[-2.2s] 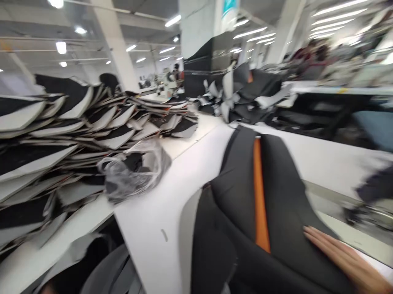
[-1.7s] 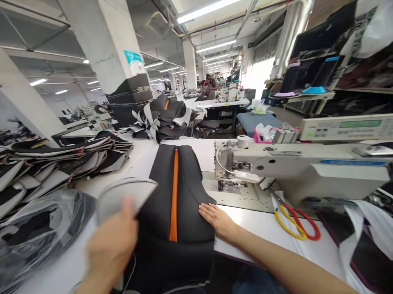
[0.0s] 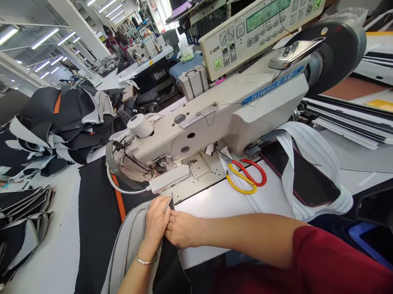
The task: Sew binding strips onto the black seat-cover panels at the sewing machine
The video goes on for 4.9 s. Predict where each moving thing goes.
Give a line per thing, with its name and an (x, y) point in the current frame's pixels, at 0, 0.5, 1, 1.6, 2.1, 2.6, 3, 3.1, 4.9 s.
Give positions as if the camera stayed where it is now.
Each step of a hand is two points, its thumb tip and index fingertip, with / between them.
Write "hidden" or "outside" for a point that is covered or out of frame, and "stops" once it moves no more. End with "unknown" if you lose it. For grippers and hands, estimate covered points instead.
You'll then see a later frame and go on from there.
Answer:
black seat cover with orange stripe: (111, 225) (111, 223) (110, 222) (111, 219) (112, 215) (111, 214) (110, 211) stops
curved gray foam-backed side panel: (132, 249) (134, 248) (137, 244) (142, 238) (142, 234) (142, 233) (141, 233) (142, 234) (151, 219)
left hand: (166, 205)/(171, 198) (166, 209)/(173, 202) (167, 200)/(172, 194) (166, 191)/(172, 186) (168, 190)/(173, 187) (170, 188)/(174, 187) (168, 201)/(175, 200) (169, 203)/(177, 199) (172, 200)/(177, 196)
right hand: (169, 236)/(168, 233) (169, 237)/(169, 234) (172, 224)/(172, 222) (177, 207)/(179, 209) (176, 205)/(177, 206) (177, 207)/(177, 208) (178, 223)/(181, 225) (178, 223)/(180, 225) unknown

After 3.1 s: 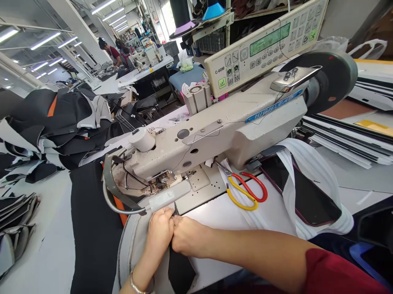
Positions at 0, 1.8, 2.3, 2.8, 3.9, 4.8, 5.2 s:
black seat cover with orange stripe: (102, 229) (102, 226) (99, 229) (94, 243) (105, 236) (105, 231) (101, 238)
curved gray foam-backed side panel: (136, 255) (146, 236) (144, 238) (140, 253) (142, 258) (143, 253) (151, 248)
short white binding strip: hidden hidden hidden (199, 179) (173, 228) (177, 226) (176, 220)
left hand: (167, 217)/(175, 213) (170, 215)/(175, 210) (169, 216)/(175, 209) (171, 224)/(174, 217) (167, 219)/(174, 207) (170, 212)/(174, 206) (170, 207)/(174, 208)

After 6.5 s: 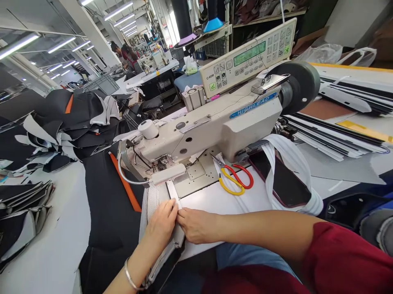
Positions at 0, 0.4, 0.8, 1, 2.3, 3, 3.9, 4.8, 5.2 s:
black seat cover with orange stripe: (117, 220) (118, 220) (119, 219) (117, 216) (114, 203) (112, 198) (115, 194) (114, 190) (113, 188)
curved gray foam-backed side panel: (157, 222) (156, 225) (155, 222) (156, 220) (147, 205) (145, 200) (144, 192) (139, 184) (138, 175)
right hand: (184, 234)/(186, 227) (186, 235)/(189, 235) (187, 237)/(189, 237) (187, 237)/(190, 237) (174, 201)/(176, 202) (178, 206)/(179, 207) unknown

